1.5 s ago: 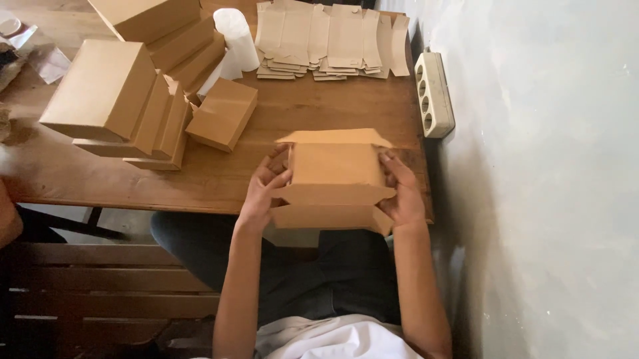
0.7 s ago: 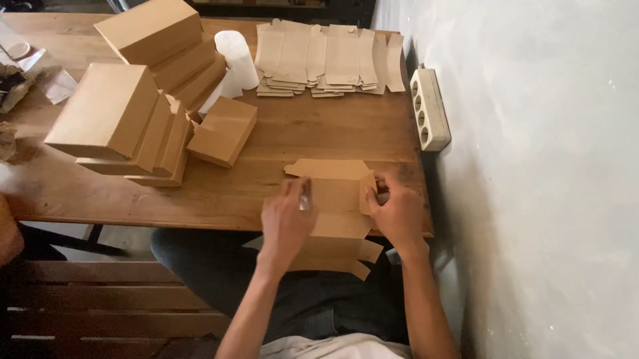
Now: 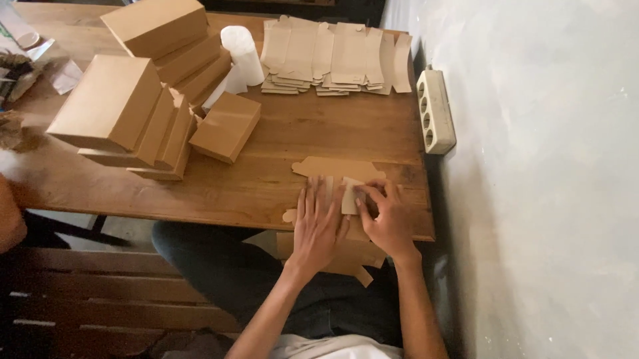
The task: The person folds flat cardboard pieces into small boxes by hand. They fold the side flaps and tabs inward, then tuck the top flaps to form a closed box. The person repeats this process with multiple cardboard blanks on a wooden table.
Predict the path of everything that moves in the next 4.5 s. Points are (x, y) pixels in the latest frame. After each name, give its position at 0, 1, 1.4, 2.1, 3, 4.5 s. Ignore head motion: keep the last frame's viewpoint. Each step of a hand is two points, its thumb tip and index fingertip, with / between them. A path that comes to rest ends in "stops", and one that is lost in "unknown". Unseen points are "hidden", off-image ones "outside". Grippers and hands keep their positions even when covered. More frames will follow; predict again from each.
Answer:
right hand: (358, 199)/(356, 192) (360, 205)/(367, 183) (359, 200)/(368, 178) (360, 194)/(371, 175) (361, 181)/(375, 181) (361, 216)/(373, 180)

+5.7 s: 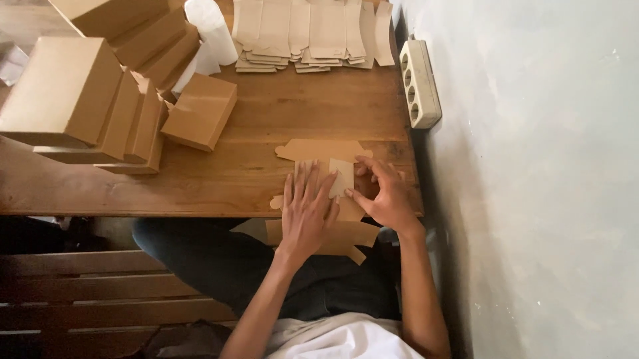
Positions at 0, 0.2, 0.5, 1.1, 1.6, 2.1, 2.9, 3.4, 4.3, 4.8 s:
left hand: (335, 196)/(336, 174) (336, 197)/(336, 173) (328, 194)/(324, 168) (299, 182)/(293, 159) (299, 189)/(295, 161) (295, 182)/(286, 151) (296, 190)/(285, 161) (298, 173)/(289, 144) (298, 171)/(288, 142) (298, 191)/(287, 162)
right hand: (348, 195)/(356, 158) (351, 178)/(360, 148) (351, 170)/(354, 153) (314, 181)/(332, 176) (315, 181)/(332, 177) (313, 179)/(331, 178) (321, 178)/(332, 179) stops

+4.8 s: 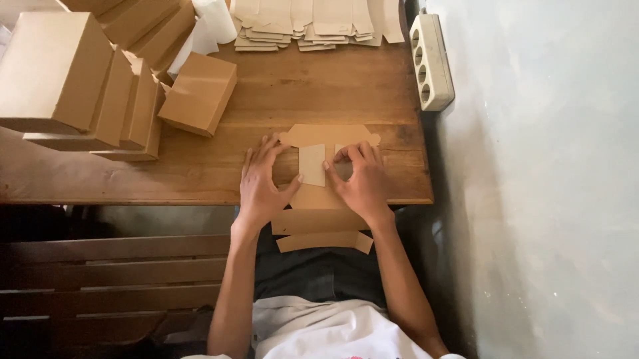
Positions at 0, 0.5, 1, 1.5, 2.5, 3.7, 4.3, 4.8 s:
brown die-cut cardboard box blank: (323, 190) (324, 190) (325, 190) (324, 190) (323, 190) (324, 190) (326, 193) (232, 138)
left hand: (302, 177)/(290, 146) (302, 164)/(286, 132) (302, 174)/(288, 142) (303, 169)/(286, 137) (302, 171)/(287, 141) (303, 170)/(286, 141) (308, 188)/(297, 166) (206, 121)/(192, 134)
right hand: (326, 164)/(338, 164) (327, 164)/(337, 163) (327, 164)/(338, 164) (327, 164)/(338, 164) (326, 163)/(337, 164) (327, 163)/(338, 164) (344, 172)/(352, 152) (374, 157)/(374, 155)

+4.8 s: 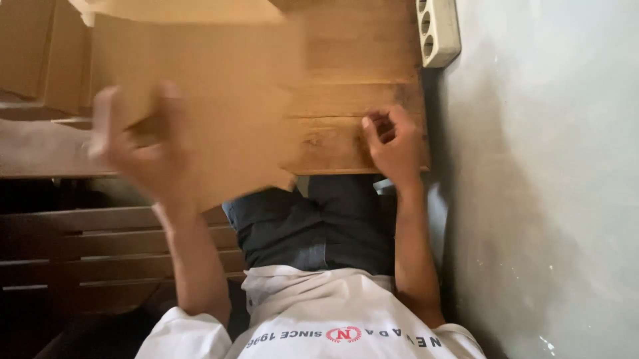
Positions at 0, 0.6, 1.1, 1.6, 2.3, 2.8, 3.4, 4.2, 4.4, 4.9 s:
brown die-cut cardboard box blank: (198, 100) (285, 142) (290, 133) stops
left hand: (163, 80)/(148, 95) (318, 190)/(324, 176) (327, 173)/(324, 116) (345, 144)/(340, 98) (344, 146)/(346, 106) (345, 145)/(342, 108) stops
right hand: (367, 119)/(367, 117) (400, 97)/(377, 94) (374, 117)/(376, 99) (346, 139)/(351, 122) (352, 98)/(366, 101) (357, 136)/(368, 134) (356, 103)/(367, 107) (352, 125)/(366, 126) (353, 99)/(365, 101) (352, 127)/(365, 124)

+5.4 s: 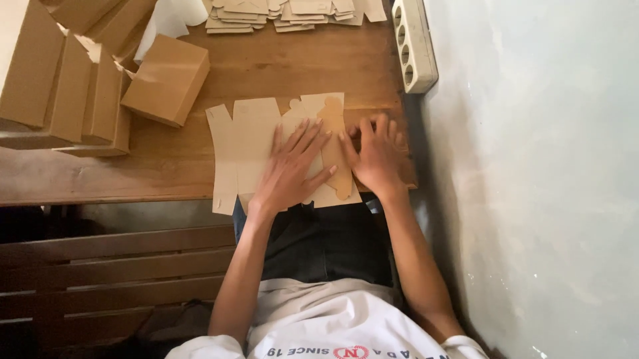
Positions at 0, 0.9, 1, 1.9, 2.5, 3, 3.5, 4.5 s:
right hand: (345, 136)/(357, 139) (345, 162)/(358, 164) (345, 154)/(359, 158) (347, 162)/(361, 152) (342, 127)/(353, 125) (345, 148)/(357, 150) (344, 161)/(359, 166) (345, 169)/(357, 167)

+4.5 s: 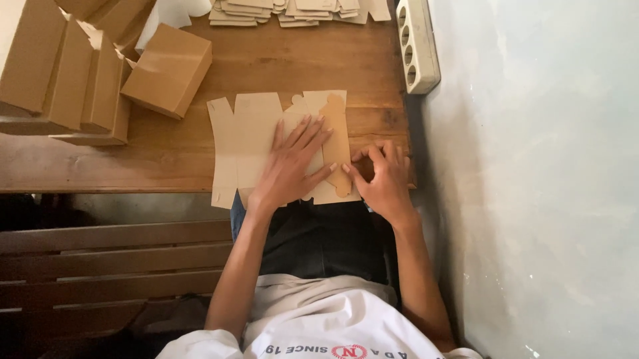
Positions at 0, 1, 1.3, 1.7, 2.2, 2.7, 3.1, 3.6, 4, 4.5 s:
brown die-cut cardboard box blank: (285, 148) (284, 148) (284, 148) (289, 150) (294, 99) (287, 141) stops
left hand: (334, 166)/(333, 131) (333, 167)/(331, 127) (336, 168)/(320, 116) (312, 152)/(313, 120) (348, 218)/(343, 186) (345, 156)/(330, 115) (339, 155)/(332, 119) (339, 156)/(333, 120) stops
right hand: (346, 167)/(358, 165) (342, 141)/(355, 137) (352, 149)/(334, 129) (368, 151)/(358, 146) (383, 119)/(383, 118) (360, 138)/(357, 134) (347, 147)/(354, 146) (344, 150)/(356, 148) (344, 112)/(356, 114) (348, 167)/(358, 168)

